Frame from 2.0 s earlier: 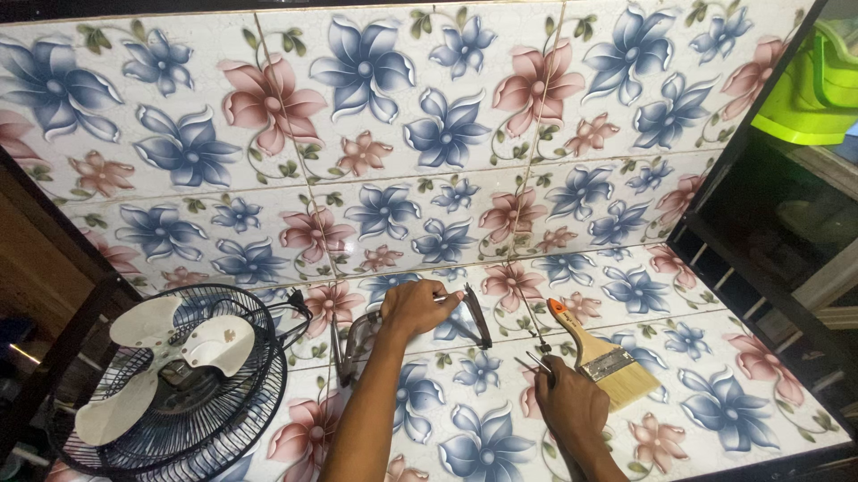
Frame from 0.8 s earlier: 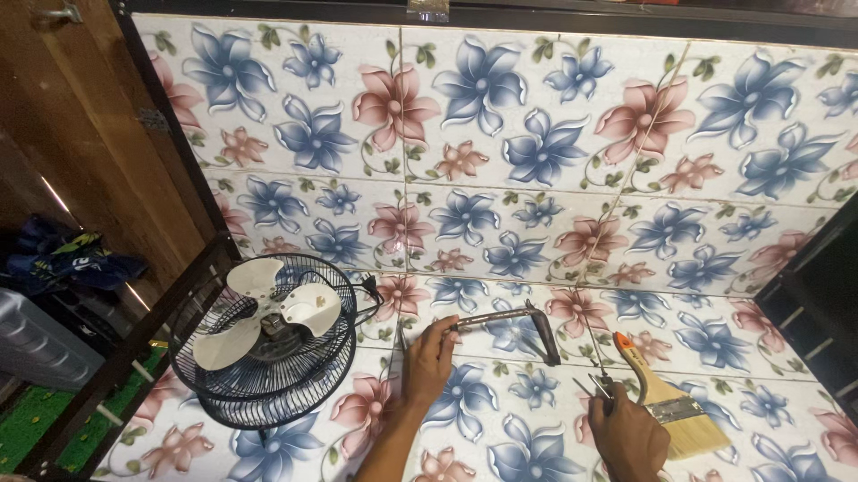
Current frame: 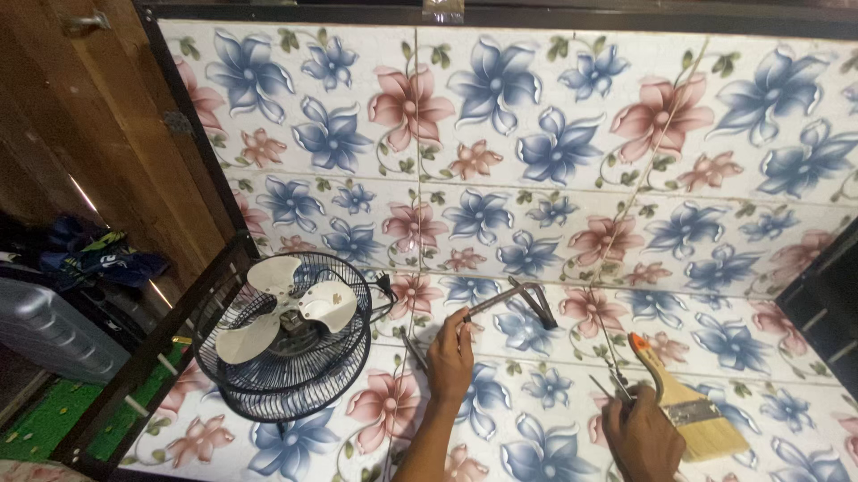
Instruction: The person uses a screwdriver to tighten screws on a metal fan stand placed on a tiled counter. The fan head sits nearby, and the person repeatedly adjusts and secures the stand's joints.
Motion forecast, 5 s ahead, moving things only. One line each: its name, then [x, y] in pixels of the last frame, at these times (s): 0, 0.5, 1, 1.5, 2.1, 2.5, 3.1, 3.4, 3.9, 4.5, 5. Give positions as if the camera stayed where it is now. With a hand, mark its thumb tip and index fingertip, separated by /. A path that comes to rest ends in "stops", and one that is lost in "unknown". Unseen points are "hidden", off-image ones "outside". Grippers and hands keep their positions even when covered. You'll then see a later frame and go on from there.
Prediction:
black-handled screwdriver: [622, 390] [510, 348] [500, 336] [496, 333] [486, 328] [485, 324] [496, 326] [496, 328] stops
right hand: [613, 401]/[630, 393] [508, 357]/[512, 345] [496, 338]/[502, 334] [489, 332]/[499, 338] [488, 336]/[492, 325] [482, 324]/[500, 333] [507, 311]/[515, 308] [507, 328]/[513, 313] [486, 330]/[503, 344] [489, 337]/[498, 327] [484, 330]/[504, 336]

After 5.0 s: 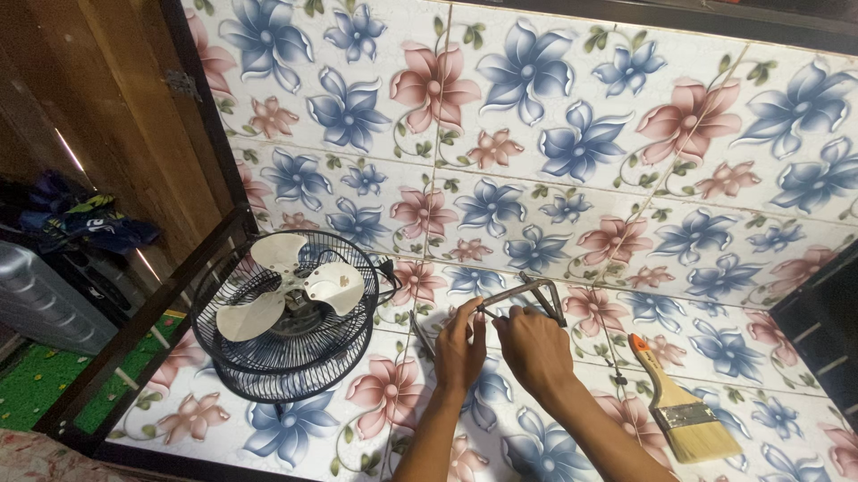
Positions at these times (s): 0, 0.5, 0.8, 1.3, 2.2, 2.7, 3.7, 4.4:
right hand: [497, 321]/[515, 328] [501, 327]/[513, 319] [510, 322]/[508, 314] [504, 319]/[511, 316] [514, 331]/[518, 339] [518, 344]/[518, 333] [509, 335]/[521, 343] [501, 318]/[516, 329]

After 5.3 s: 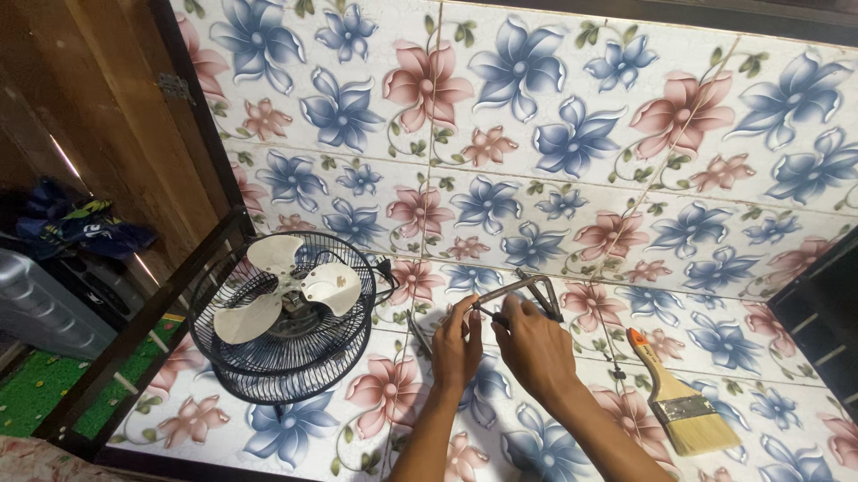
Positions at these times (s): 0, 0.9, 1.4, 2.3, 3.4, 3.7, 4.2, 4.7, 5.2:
right hand: [496, 322]/[510, 318] [494, 326]/[501, 318] [508, 321]/[507, 326] [499, 329]/[503, 314] [501, 324]/[513, 321] [488, 320]/[503, 313] [499, 319]/[519, 339] [502, 329]/[504, 319] [502, 335]/[514, 327]

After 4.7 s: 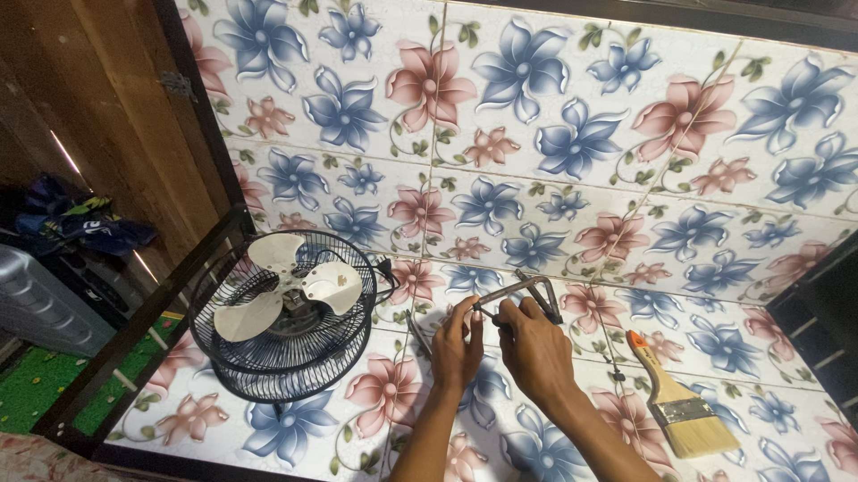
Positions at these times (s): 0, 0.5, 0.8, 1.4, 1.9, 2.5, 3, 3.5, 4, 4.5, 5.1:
right hand: [503, 330]/[506, 320] [503, 336]/[515, 328] [512, 337]/[515, 326] [511, 327]/[514, 328] [502, 324]/[516, 345] [500, 327]/[508, 321] [498, 325]/[514, 328] [496, 324]/[512, 319] [498, 326]/[515, 328] [498, 333]/[504, 318] [507, 317]/[510, 320]

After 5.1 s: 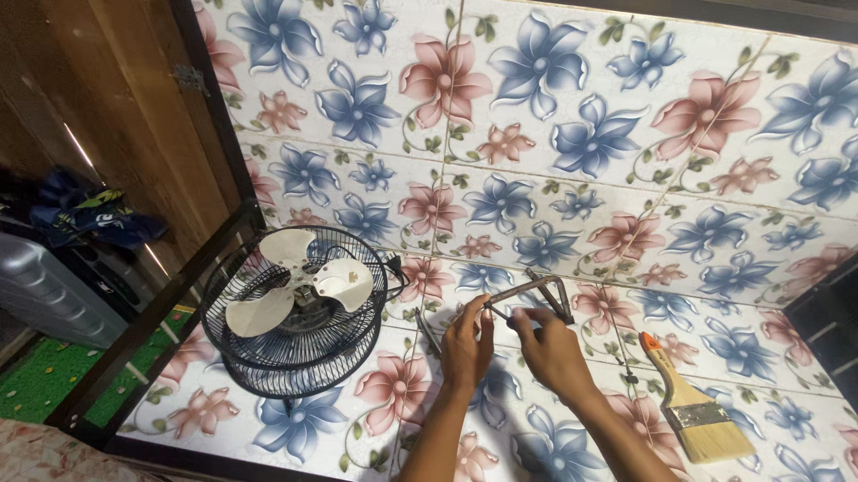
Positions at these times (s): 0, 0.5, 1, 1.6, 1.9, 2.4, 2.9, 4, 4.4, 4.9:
black-handled screwdriver: [512, 323] [512, 322] [513, 327] [515, 321] [514, 322] [513, 321] [517, 326] [519, 332] [502, 325] [492, 314]
right hand: [518, 317]/[521, 321] [508, 327]/[525, 331] [509, 334]/[519, 319] [514, 327]/[522, 318] [509, 326]/[519, 315] [512, 324]/[528, 334] [509, 330]/[525, 324] [510, 337]/[521, 324] [489, 325]/[504, 312] [482, 314]/[495, 304]

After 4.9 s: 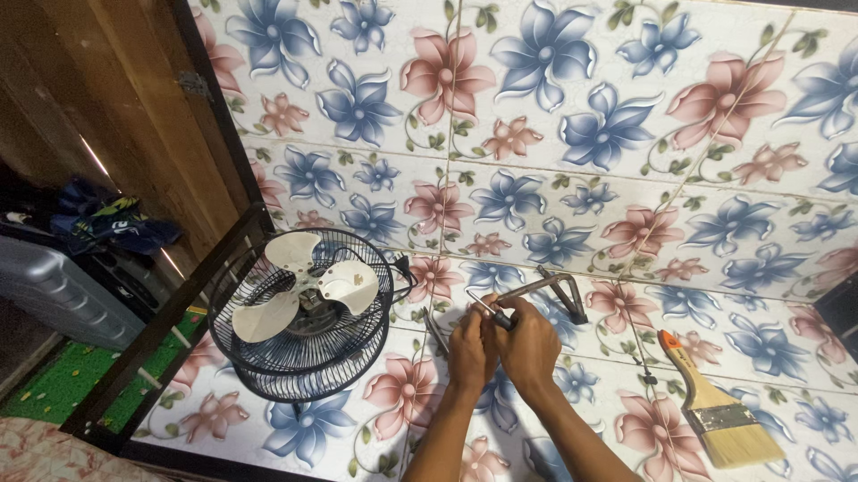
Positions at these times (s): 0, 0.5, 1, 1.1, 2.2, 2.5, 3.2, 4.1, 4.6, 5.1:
black-handled screwdriver: [500, 317] [511, 334] [640, 417] [649, 418] [604, 436] [606, 435] [601, 445] [541, 425] [489, 399] [484, 398]
left hand: [486, 317]/[491, 296] [489, 321]/[496, 295] [488, 318]/[495, 296] [489, 317]/[495, 295] [462, 329]/[462, 315] [470, 385]/[457, 346] [469, 373]/[458, 353] [464, 372]/[458, 333] [463, 371]/[464, 345] [463, 373]/[464, 350]
right hand: [489, 317]/[503, 306] [508, 336]/[519, 321] [637, 424]/[654, 415] [649, 422]/[666, 415] [599, 432]/[611, 426] [598, 432]/[611, 425] [592, 440]/[601, 429] [529, 432]/[530, 420] [484, 400]/[487, 399] [480, 399]/[480, 407]

